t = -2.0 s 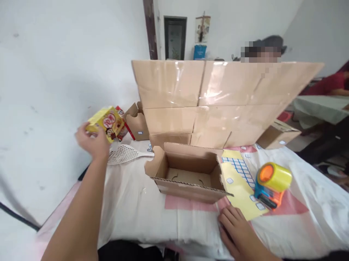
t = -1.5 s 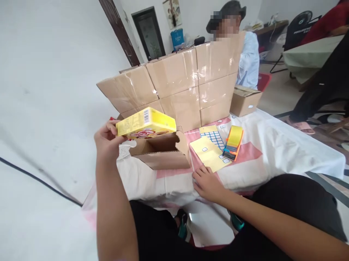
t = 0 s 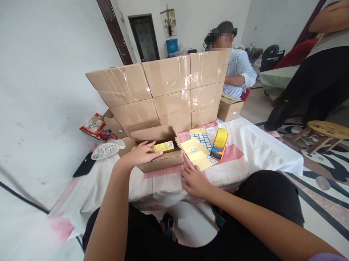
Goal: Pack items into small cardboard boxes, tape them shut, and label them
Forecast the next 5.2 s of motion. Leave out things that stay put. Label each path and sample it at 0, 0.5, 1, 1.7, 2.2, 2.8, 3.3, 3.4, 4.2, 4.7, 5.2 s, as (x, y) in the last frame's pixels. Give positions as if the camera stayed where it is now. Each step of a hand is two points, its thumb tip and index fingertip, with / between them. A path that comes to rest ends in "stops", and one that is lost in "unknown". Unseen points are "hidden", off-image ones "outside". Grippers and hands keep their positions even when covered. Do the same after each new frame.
small brown cardboard box: (158, 152) (158, 152) (158, 152) (158, 152) (159, 151) (159, 156) (161, 158) (162, 159) (166, 158) (167, 158) (168, 156)
left hand: (162, 152)/(158, 155) (165, 149)/(161, 149) (163, 146)/(159, 149) (146, 137)/(147, 148) (140, 141)/(139, 140) (141, 153)/(136, 144) (142, 154)/(137, 145) (142, 155)/(138, 148) (146, 153)/(146, 149) (149, 152)/(150, 147) (167, 161)/(161, 147)
right hand: (183, 182)/(183, 179) (182, 183)/(183, 179) (183, 183)/(183, 179) (183, 182)/(182, 178) (187, 166)/(185, 146) (189, 163)/(183, 145) (191, 162)/(183, 151) (191, 162)/(183, 151) (189, 153)/(193, 153) (188, 148)/(191, 143) (187, 147)/(188, 142)

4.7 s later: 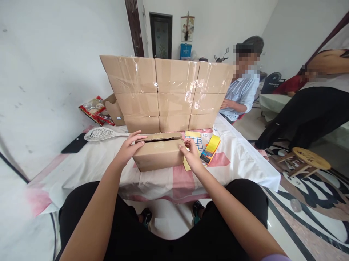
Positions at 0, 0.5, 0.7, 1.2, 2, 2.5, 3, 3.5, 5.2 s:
orange and blue tape dispenser with yellow roll: (210, 149) (210, 149) (210, 149) (210, 149) (210, 149) (210, 149) (210, 149) (205, 147) (200, 156)
left hand: (144, 142)/(146, 138) (160, 154)/(156, 140) (160, 154)/(155, 139) (163, 156)/(160, 140) (166, 155)/(166, 141) (169, 154)/(169, 140) (166, 151)/(166, 135) (164, 150)/(162, 135) (191, 178)/(190, 173)
right hand: (181, 146)/(184, 142) (180, 145)/(182, 141) (180, 145)/(181, 139) (181, 145)/(180, 139) (180, 145)/(178, 138) (180, 145)/(178, 138) (210, 138)/(218, 133) (202, 141)/(205, 143) (205, 140)/(201, 153)

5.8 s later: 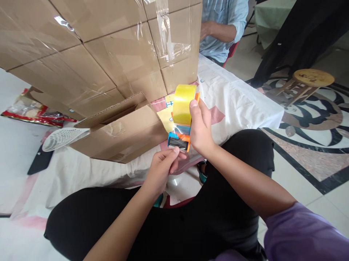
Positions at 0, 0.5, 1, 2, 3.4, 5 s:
orange and blue tape dispenser with yellow roll: (183, 116) (181, 117) (182, 118) (196, 107) (206, 99) hidden
strip of clear tape: hidden hidden hidden (197, 156) (191, 147) (199, 149)
left hand: (179, 146)/(177, 168) (177, 148)/(183, 157) (178, 152)/(182, 165) (198, 171)/(199, 187) (185, 163)/(188, 179) (200, 164)/(198, 179)
right hand: (192, 97)/(184, 108) (192, 100)/(185, 114) (199, 92)/(191, 114) (215, 75)/(202, 99) (214, 75)/(206, 92) unknown

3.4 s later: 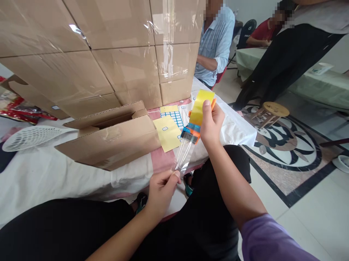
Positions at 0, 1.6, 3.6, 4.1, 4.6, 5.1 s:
orange and blue tape dispenser with yellow roll: (199, 116) hidden (186, 127) (185, 129) (182, 137) (200, 120)
strip of clear tape: (183, 157) (189, 159) (179, 161) (181, 163) (172, 171) (171, 164)
left hand: (176, 172)/(178, 188) (190, 173)/(187, 189) (183, 170)/(176, 157) (181, 166)/(180, 172) (174, 163)/(172, 170) (168, 155)/(173, 160)

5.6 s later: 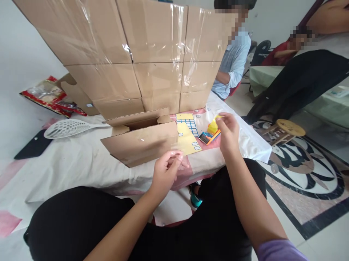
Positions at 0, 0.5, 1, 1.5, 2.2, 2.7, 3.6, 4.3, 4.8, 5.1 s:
strip of clear tape: (182, 161) (187, 150) (165, 165) (136, 152) (131, 126) (138, 130) (140, 125) (139, 130) stops
left hand: (182, 155)/(183, 155) (186, 159)/(183, 144) (124, 133)/(122, 116) (129, 141)/(134, 131) (138, 148)/(138, 133) (138, 149)/(137, 134) (141, 149)/(132, 127) (139, 148)/(136, 123) (139, 151)/(149, 138) (141, 151)/(150, 139)
right hand: (215, 120)/(217, 116) (199, 155)/(196, 156) (181, 158)/(173, 162) (147, 152)/(147, 151) (133, 120)/(136, 119) (133, 119)/(139, 120) (138, 115)/(145, 116) (135, 126)/(138, 124) (139, 124)/(141, 125) (141, 122)/(143, 125)

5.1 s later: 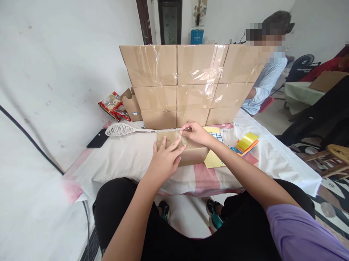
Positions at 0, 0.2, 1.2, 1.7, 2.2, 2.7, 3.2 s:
left hand: (178, 156)/(185, 147) (178, 156)/(185, 146) (180, 152)/(186, 147) (180, 151)/(183, 148) (171, 145)/(172, 145) (172, 144)/(171, 144) (168, 142)/(166, 141)
right hand: (180, 132)/(180, 134) (180, 133)/(180, 135) (189, 127)/(196, 126) (217, 148)/(217, 147) (208, 149)/(208, 146) (208, 147)/(208, 146) (211, 143)/(207, 144)

